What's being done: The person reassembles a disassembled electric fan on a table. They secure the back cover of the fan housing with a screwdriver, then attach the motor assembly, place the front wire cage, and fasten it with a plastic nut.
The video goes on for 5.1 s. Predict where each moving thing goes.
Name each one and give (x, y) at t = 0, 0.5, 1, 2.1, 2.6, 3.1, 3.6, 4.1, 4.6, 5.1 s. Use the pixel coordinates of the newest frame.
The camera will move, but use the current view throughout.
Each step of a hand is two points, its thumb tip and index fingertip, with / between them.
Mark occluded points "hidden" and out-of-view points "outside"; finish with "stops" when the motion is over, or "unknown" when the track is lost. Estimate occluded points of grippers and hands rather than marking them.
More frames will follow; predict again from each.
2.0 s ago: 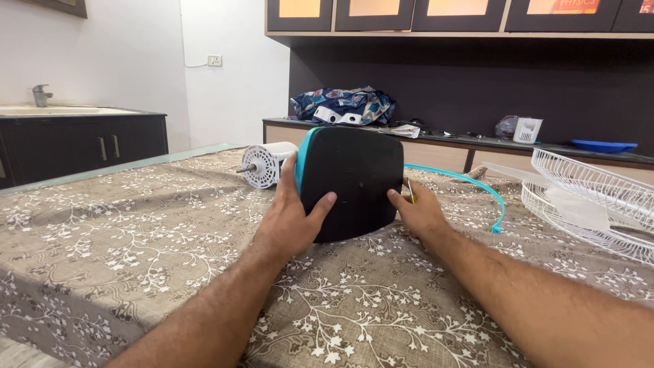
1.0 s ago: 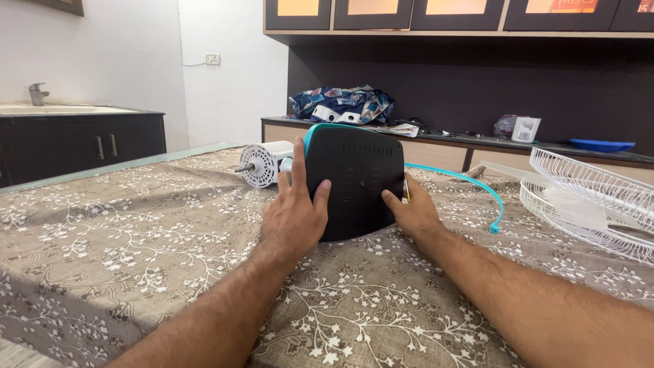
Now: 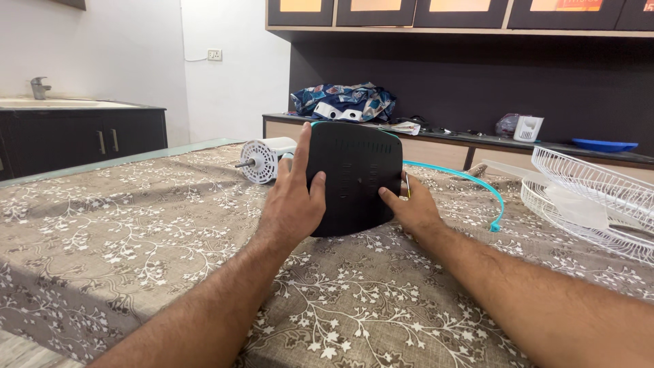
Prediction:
black plastic base cover: (354, 179) (350, 177) (348, 174) (352, 175) (354, 178) (356, 176) (348, 184) (348, 184) (350, 200) (349, 184)
yellow-handled screwdriver: (408, 188) (422, 195) (417, 195) (431, 219) (431, 208) (404, 207) (355, 125) (348, 128) (326, 137) (354, 120)
left hand: (322, 175)/(305, 124) (318, 174)/(297, 128) (329, 180)/(292, 159) (333, 184)/(311, 175) (337, 187)/(315, 173) (329, 183)/(314, 177) (330, 181)/(312, 173) (331, 183)/(313, 180) stops
right hand: (382, 191)/(399, 174) (400, 150)/(399, 166) (400, 143)/(393, 165) (397, 193)/(400, 205) (416, 224)/(415, 219) (396, 217)/(399, 223) (331, 134)/(329, 133) (324, 134)/(326, 136) (323, 134)/(332, 140) (354, 133)/(344, 140)

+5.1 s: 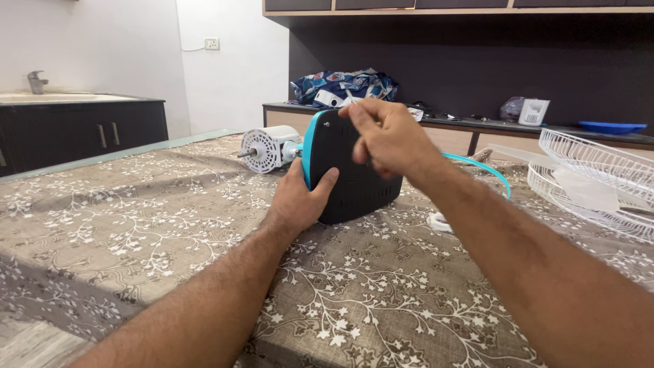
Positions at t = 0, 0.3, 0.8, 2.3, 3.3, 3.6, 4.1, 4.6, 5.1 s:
yellow-handled screwdriver: (357, 105) (357, 127) (353, 132) (351, 122) (350, 122) (350, 122) (351, 125) (351, 122) (349, 128)
right hand: (357, 119)/(347, 126) (357, 138)/(351, 134) (354, 142)/(350, 138) (358, 121)/(370, 128) (352, 116)/(370, 128) (353, 120)/(369, 126) (353, 124)/(366, 131) (355, 126)/(373, 130) (347, 129)/(365, 131)

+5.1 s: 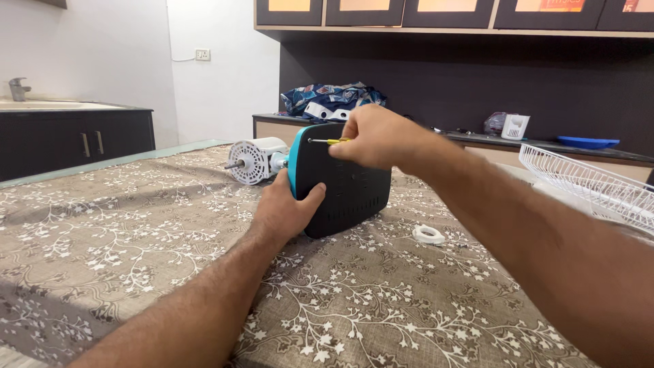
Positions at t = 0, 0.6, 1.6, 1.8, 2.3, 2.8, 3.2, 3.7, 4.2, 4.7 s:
black plastic base cover: (343, 180) (341, 181) (342, 184) (343, 183) (336, 190) (342, 184) (335, 196) (341, 181) (341, 184) (335, 169)
yellow-handled screwdriver: (334, 142) (331, 147) (326, 142) (334, 147) (329, 149) (321, 145) (320, 146) (332, 149) (350, 170) (387, 197)
small silver screw: (310, 140) (307, 139) (310, 142) (310, 142) (309, 142) (308, 142) (306, 142) (306, 141) (245, 145) (245, 145)
left hand: (321, 188)/(297, 179) (325, 186)/(299, 178) (326, 188)/(301, 180) (326, 189)/(301, 182) (326, 189)/(302, 179) (325, 188)/(296, 179) (325, 190)/(296, 181) (326, 189)/(295, 181) (328, 191)/(300, 177) (308, 173)/(294, 179)
right hand: (332, 143)/(349, 145) (329, 152)/(344, 160) (332, 145)/(347, 148) (335, 138)/(337, 158) (333, 159)/(342, 150) (328, 150)/(342, 150) (323, 151)/(330, 145) (328, 144)/(332, 158) (342, 160)/(344, 177) (458, 198)/(457, 209)

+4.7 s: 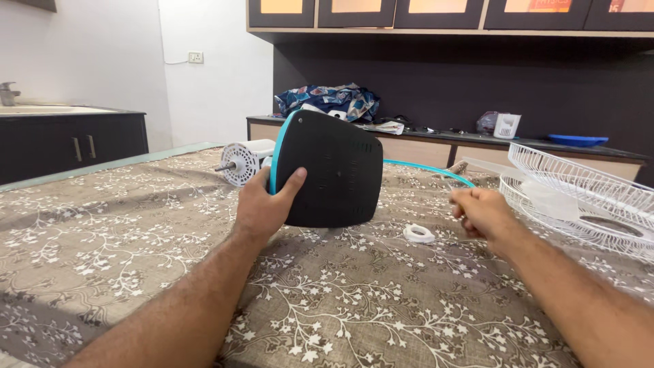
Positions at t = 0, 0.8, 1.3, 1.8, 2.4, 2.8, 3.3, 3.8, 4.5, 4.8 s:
black plastic base cover: (330, 170) (342, 185) (329, 196) (314, 188) (309, 186) stops
teal and white fan body with motor: (264, 160) (255, 161) (248, 164) (232, 158) stops
yellow-handled screwdriver: (382, 197) (430, 231) (425, 230) (396, 193) (377, 201) (378, 200) (367, 201) (389, 204) (383, 223) (382, 222)
left hand: (303, 174)/(289, 180) (328, 136)/(322, 134) (351, 166)/(335, 123) (346, 169)/(315, 130) (342, 160)/(305, 144) (340, 157)/(301, 144) (342, 157)/(303, 145) (343, 162)/(310, 139) stops
right hand: (453, 197)/(451, 208) (424, 243)/(426, 238) (422, 243)/(424, 239) (385, 203)/(386, 210) (361, 214)/(362, 217) (360, 210)/(362, 213) (357, 205)/(364, 217) (389, 203)/(386, 207) (388, 229)/(389, 226) (387, 226)/(387, 227)

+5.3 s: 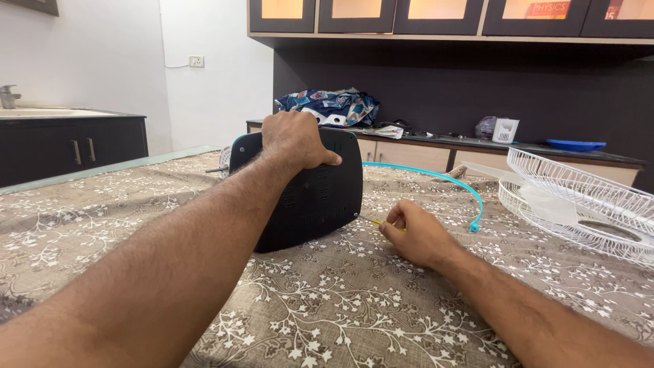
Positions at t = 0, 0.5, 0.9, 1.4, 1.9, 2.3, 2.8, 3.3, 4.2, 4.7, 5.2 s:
right hand: (381, 226)/(392, 226) (378, 225)/(385, 236) (377, 224)/(385, 234) (369, 230)/(381, 236) (371, 223)/(380, 237) (370, 218)/(373, 240) (372, 222)/(375, 233) (367, 228)/(375, 233) (373, 218)/(373, 235) stops

